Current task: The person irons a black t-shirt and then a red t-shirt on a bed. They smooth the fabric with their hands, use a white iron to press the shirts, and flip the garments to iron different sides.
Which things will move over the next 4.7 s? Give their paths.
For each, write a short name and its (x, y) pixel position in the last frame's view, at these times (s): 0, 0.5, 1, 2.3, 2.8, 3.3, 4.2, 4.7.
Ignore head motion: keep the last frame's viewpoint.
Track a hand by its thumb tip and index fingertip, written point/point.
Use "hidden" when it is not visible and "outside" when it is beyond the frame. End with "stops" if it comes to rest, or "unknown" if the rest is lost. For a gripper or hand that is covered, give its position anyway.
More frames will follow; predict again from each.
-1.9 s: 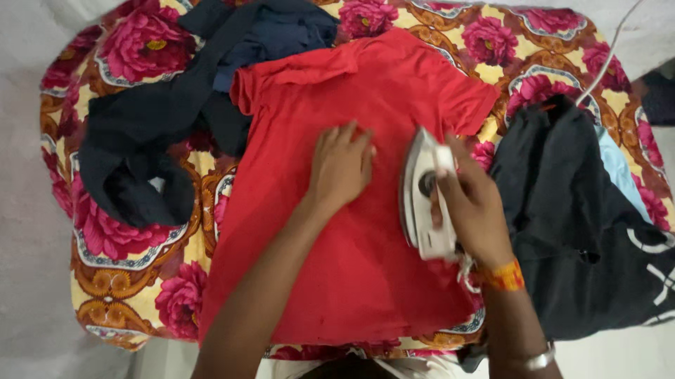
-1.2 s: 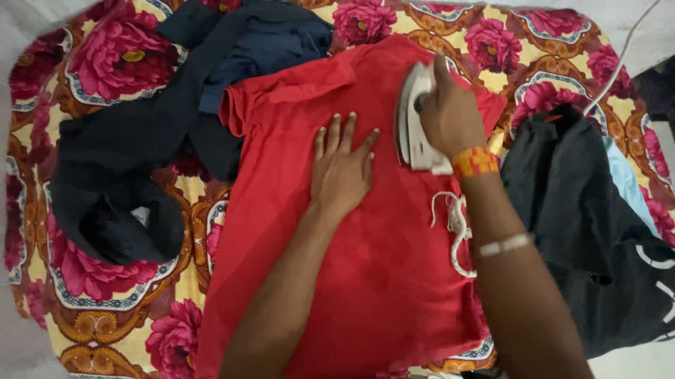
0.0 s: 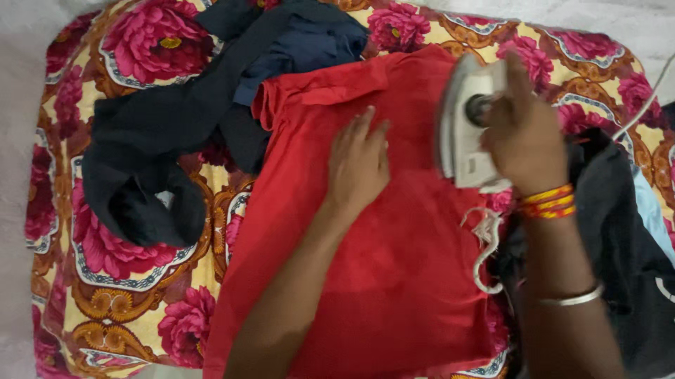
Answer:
white iron: (472, 122) (396, 148) (404, 150) (381, 171) (426, 156) (420, 89) (425, 80) (428, 83)
red t-shirt: (374, 221) (374, 221) (377, 180) (377, 196) (377, 196) (383, 175) stops
left hand: (384, 146)/(383, 122) (342, 117)/(346, 87) (331, 69)/(332, 31) (334, 115)/(312, 76) (374, 108)/(377, 80) (370, 73)/(371, 29) stops
right hand: (496, 109)/(512, 52) (411, 123)/(417, 88) (411, 131)/(419, 93) (395, 152)/(391, 113) (439, 140)/(451, 96) (432, 59)/(437, 31) (432, 51)/(441, 18) (432, 52)/(439, 18)

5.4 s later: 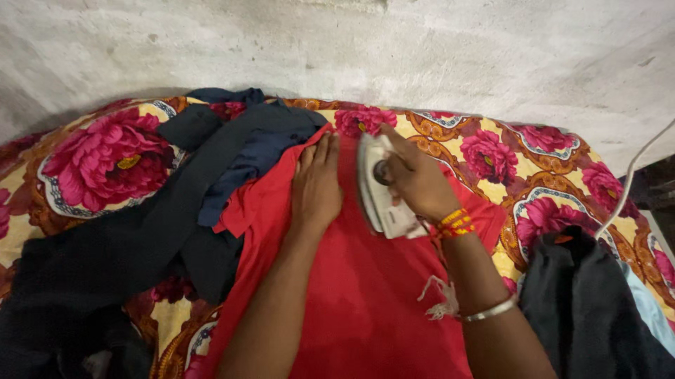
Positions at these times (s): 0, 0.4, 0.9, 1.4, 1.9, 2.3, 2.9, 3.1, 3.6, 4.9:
white iron: (385, 186) (431, 221) outside outside outside outside outside outside outside outside
left hand: (330, 178)/(333, 134) (330, 177)/(336, 144) (348, 185)/(360, 154) (306, 329)/(299, 283) (298, 318)/(299, 280) outside/(249, 331) outside/(209, 318) outside/(182, 316) outside/(177, 308) (250, 376)/(244, 336)
right hand: (389, 160)/(383, 128) (435, 193)/(428, 160) (433, 372)/(425, 311) (391, 336)/(392, 273) outside/(357, 367) outside outside outside outside outside/(435, 330)

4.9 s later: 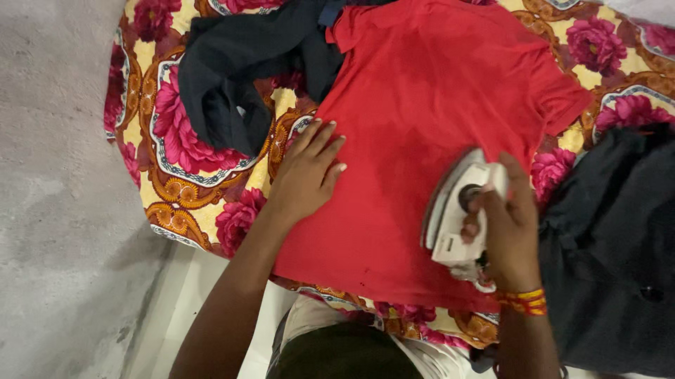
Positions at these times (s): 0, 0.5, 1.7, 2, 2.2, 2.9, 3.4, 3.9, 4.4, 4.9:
white iron: (464, 208) outside outside outside stops
red t-shirt: (417, 142) (417, 142) (417, 142) (417, 142) (417, 142) (417, 142) (412, 152) (399, 160) (387, 181) (472, 143)
left hand: (340, 166)/(340, 138) (409, 175)/(404, 141) (452, 198)/(454, 166) (452, 197)/(453, 166) (449, 193)/(454, 160) (446, 163)/(444, 130) (473, 125)/(492, 99) (398, 32)/(410, 26) (358, 86)/(374, 80) (317, 79)/(280, 29)
right hand: (485, 200)/(498, 161) (603, 239)/outside (548, 199)/(577, 192) (550, 217)/(601, 225) (496, 206)/(526, 188) (492, 151)/(502, 122) (466, 182)/(463, 168) (504, 155)/(506, 146) (408, 119)/(420, 79) (596, 90)/(587, 38)

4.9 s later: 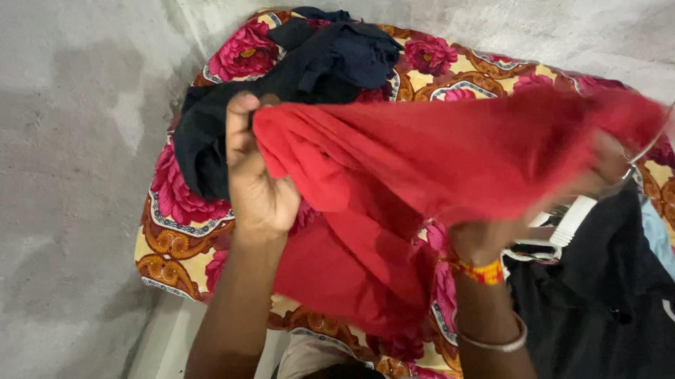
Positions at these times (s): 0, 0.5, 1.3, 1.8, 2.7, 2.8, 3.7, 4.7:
red t-shirt: (406, 184) (476, 222) (434, 200) (406, 166) (405, 164) (403, 167) (394, 191) (393, 210)
left hand: (282, 140)/(252, 106) (272, 114)/(275, 95) (254, 143)/(260, 137) (360, 104)/(332, 94) (294, 219)/(298, 212) (274, 224)/(280, 208) (251, 251)/(260, 228) (261, 259)/(245, 247)
right hand: (498, 140)/(489, 102) (496, 138)/(517, 88) (502, 175)/(568, 137) (444, 137)/(470, 101) (428, 239)/(446, 233) (424, 242)/(443, 241) (458, 258)/(523, 246) (518, 305)/(515, 310)

